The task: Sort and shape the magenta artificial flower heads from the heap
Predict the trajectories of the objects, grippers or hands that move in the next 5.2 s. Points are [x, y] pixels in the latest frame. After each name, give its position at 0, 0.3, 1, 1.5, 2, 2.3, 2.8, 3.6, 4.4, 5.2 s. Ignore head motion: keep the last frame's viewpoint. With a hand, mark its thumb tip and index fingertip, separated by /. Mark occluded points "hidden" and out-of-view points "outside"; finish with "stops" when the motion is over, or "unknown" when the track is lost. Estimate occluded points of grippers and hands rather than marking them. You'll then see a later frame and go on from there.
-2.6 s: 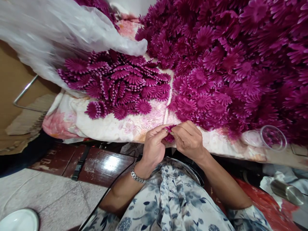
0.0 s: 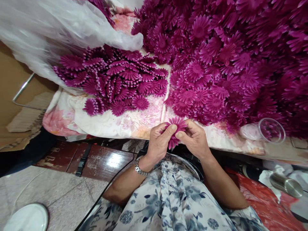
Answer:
stack of magenta flower heads: [175, 130] [174, 135] [181, 124] [188, 125] [185, 129] [185, 130] [180, 131] [181, 127] [187, 127] [188, 130]
left hand: [178, 124]/[173, 135] [174, 125]/[169, 137] [180, 116]/[176, 124] [186, 118]/[181, 126] [189, 131]/[183, 131] [188, 129]/[181, 129] [189, 131]/[178, 133] [178, 122]/[174, 124] [187, 126]/[180, 124] [186, 127]/[181, 128]
right hand: [176, 131]/[178, 132] [187, 123]/[187, 124] [206, 111]/[213, 98] [182, 129]/[184, 123] [188, 127]/[189, 134] [189, 128]/[188, 130] [187, 132]/[189, 130] [188, 135]/[188, 133] [251, 135]/[258, 132] [233, 137]/[233, 136]

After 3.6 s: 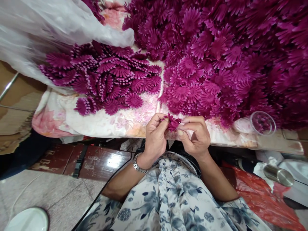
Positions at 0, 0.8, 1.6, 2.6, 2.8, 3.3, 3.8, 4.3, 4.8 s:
stack of magenta flower heads: [173, 123] [179, 123] [181, 126] [179, 131] [176, 128] [171, 126] [182, 134] [183, 130] [176, 120]
left hand: [170, 119]/[167, 121] [180, 122]/[173, 121] [179, 123]/[174, 124] [176, 128]/[174, 131] [172, 124]/[170, 127] [168, 123]/[170, 116] [185, 132]/[186, 136] [181, 135]/[181, 138] [178, 120]/[175, 126]
right hand: [180, 131]/[181, 129] [243, 128]/[250, 125] [225, 131]/[224, 130] [182, 138]/[181, 134] [182, 139]/[183, 140] [188, 133]/[191, 121] [187, 129]/[186, 121] [194, 125]/[190, 126] [212, 93]/[214, 82]

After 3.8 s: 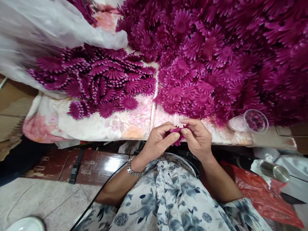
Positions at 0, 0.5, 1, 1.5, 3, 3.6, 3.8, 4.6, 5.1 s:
stack of magenta flower heads: [177, 135] [177, 131] [170, 120] [163, 121] [169, 124] [172, 123] [157, 116] [175, 119] [175, 124]
left hand: [180, 132]/[181, 137] [176, 136]/[176, 138] [172, 120]/[169, 127] [163, 119]/[161, 109] [171, 124]/[170, 124] [168, 119]/[163, 120] [159, 112]/[152, 115] [172, 117]/[169, 117] [176, 127]/[176, 124]
right hand: [182, 130]/[181, 121] [188, 125]/[184, 126] [204, 92]/[206, 82] [213, 75]/[220, 62] [173, 127]/[172, 122] [182, 125]/[179, 125] [217, 107]/[214, 108] [173, 124]/[174, 113] [176, 126]/[179, 116]

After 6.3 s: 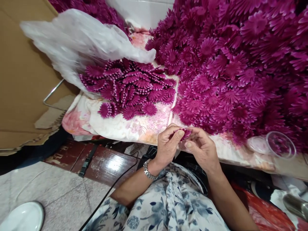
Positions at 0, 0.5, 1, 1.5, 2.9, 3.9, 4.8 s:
stack of magenta flower heads: [185, 134] [187, 136] [192, 137] [188, 141] [207, 131] [197, 138] [199, 138]
left hand: [183, 131]/[185, 135] [180, 132]/[186, 128] [191, 138]/[189, 140] [187, 141]/[185, 141] [183, 126]/[183, 129] [189, 141]/[191, 145] [195, 142]/[189, 144]
right hand: [185, 140]/[186, 131] [189, 136]/[189, 141] [196, 136]/[194, 146] [194, 139]/[191, 139] [210, 133]/[213, 128] [191, 143]/[194, 141] [198, 135]/[197, 139]

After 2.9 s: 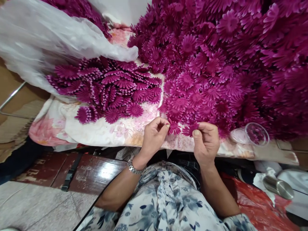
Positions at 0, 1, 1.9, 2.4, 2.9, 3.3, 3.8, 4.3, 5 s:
stack of magenta flower heads: [193, 129] [183, 137] [185, 136] [195, 128] [192, 131] [183, 137] [182, 132] [183, 134] [178, 135]
left hand: [170, 125]/[170, 128] [176, 140]/[178, 144] [182, 140]/[177, 143] [161, 126]/[161, 129] [172, 133]/[174, 133] [167, 126]/[171, 123] [175, 130]/[178, 132] [175, 132]/[176, 135] [173, 131]/[176, 131]
right hand: [196, 130]/[198, 125] [178, 142]/[180, 140] [185, 134]/[184, 138] [191, 130]/[194, 123] [190, 133]/[186, 127] [187, 134]/[180, 134] [178, 132]/[177, 123] [178, 133]/[179, 133] [181, 134]/[181, 138]

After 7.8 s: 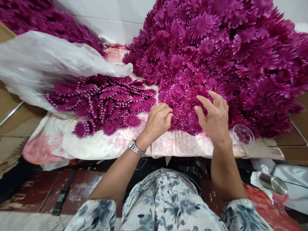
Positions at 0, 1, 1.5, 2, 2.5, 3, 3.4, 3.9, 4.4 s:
magenta flower head: hidden hidden hidden hidden [171, 123] [171, 124] [173, 129] [174, 133] hidden
left hand: [170, 113]/[173, 114] [145, 117]/[146, 122] [149, 121]/[150, 122] [156, 122]/[157, 116] [166, 123]/[171, 124] [163, 127]/[169, 125] [167, 130]/[170, 132] [171, 135]/[172, 135] [159, 121]/[160, 126]
right hand: [196, 108]/[197, 98] [168, 119]/[170, 114] [172, 119]/[172, 113] [175, 120]/[174, 116] [177, 123]/[173, 116] [176, 127]/[176, 126] [174, 130]/[176, 130] [177, 130]/[181, 138] [179, 115]/[182, 112]

